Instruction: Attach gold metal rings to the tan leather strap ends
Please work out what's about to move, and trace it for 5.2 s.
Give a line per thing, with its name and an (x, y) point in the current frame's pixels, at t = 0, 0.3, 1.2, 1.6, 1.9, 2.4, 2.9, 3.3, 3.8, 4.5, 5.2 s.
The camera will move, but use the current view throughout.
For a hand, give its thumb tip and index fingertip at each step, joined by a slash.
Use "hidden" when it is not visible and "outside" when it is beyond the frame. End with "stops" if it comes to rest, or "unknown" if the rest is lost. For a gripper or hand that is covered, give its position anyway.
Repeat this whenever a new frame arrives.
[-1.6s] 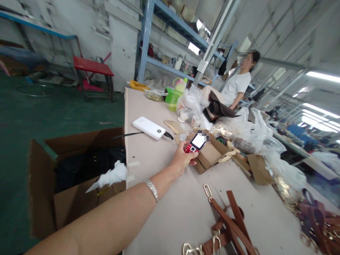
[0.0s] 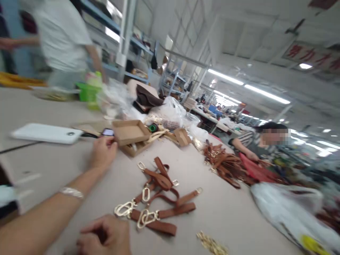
tan leather strap with gold ring: (156, 177) (156, 177) (152, 181) (150, 184) (160, 185) outside outside outside outside outside outside
left hand: (115, 145)/(115, 141) (133, 159)/(133, 154) unknown

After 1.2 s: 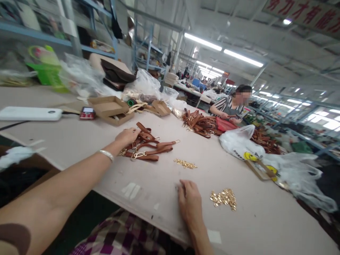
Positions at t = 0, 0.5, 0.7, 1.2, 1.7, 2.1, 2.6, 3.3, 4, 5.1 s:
tan leather strap with gold ring: (135, 138) (134, 139) (140, 135) (171, 172) (172, 179) (172, 180) (173, 180) (175, 177) (170, 181) (171, 182)
right hand: (181, 186)/(179, 181) (179, 173)/(182, 166) (182, 172)/(180, 168) (189, 169)/(189, 168) (189, 168)/(188, 168) (188, 169)/(188, 169) (190, 168)/(192, 169) (216, 189)/(214, 185) (194, 174)/(196, 174) (187, 169)/(193, 168)

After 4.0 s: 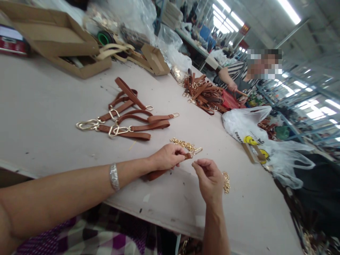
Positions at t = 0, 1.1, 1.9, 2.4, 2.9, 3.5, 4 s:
tan leather strap with gold ring: (156, 119) (156, 119) (156, 119) (162, 119) (168, 114) (165, 152) (168, 154)
left hand: (188, 158)/(185, 161) (181, 158)/(186, 160) (169, 119)/(167, 116) (171, 121)/(165, 119) (174, 116)/(176, 114) (182, 147)/(186, 145) (183, 154)/(191, 152)
right hand: (197, 164)/(198, 163) (188, 158)/(196, 157) unknown

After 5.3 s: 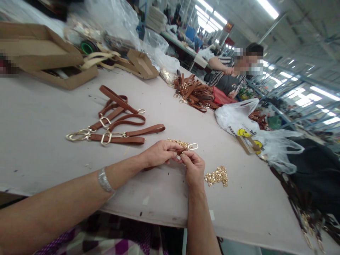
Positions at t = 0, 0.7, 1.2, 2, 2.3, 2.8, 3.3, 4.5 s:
tan leather strap with gold ring: (166, 155) (165, 157) (165, 157) (164, 159) (166, 162) (168, 165) (167, 164) (167, 168)
left hand: (178, 156)/(188, 152) (178, 156)/(187, 152) (178, 156)/(187, 152) (181, 152)/(183, 154) (183, 157)/(186, 157) (184, 163)/(185, 162) (183, 160)/(183, 162) (184, 161)/(185, 164)
right hand: (183, 155)/(183, 155) (183, 155)/(182, 154) (182, 155)/(182, 154) (195, 164)/(197, 159) (208, 180)/(205, 175) (210, 178)/(205, 173) (191, 168)/(193, 165) (189, 161)/(192, 161)

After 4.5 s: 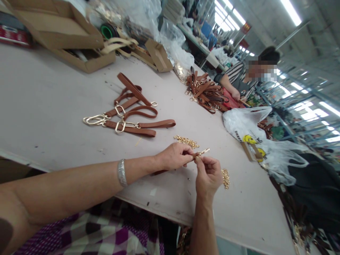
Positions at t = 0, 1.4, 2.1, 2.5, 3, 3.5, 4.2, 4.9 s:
tan leather strap with gold ring: (176, 163) (176, 165) (181, 160) (186, 159) (202, 212) hidden hidden hidden
tan leather strap with gold ring: (157, 124) (157, 124) (157, 124) (157, 124) (157, 124) (159, 119) (169, 142) (175, 151)
left hand: (194, 158)/(194, 162) (191, 160)/(193, 163) (189, 157)/(192, 161) (189, 158)/(195, 160) (172, 128)/(171, 124) (157, 125)/(157, 123) (183, 130)/(179, 126) (190, 151)/(198, 149)
right hand: (199, 159)/(202, 159) (196, 162)/(194, 155) (195, 162)/(194, 161) (195, 160)/(199, 161) (218, 201)/(223, 195) (225, 230)/(225, 224) (184, 159)/(178, 154) (197, 155)/(199, 154)

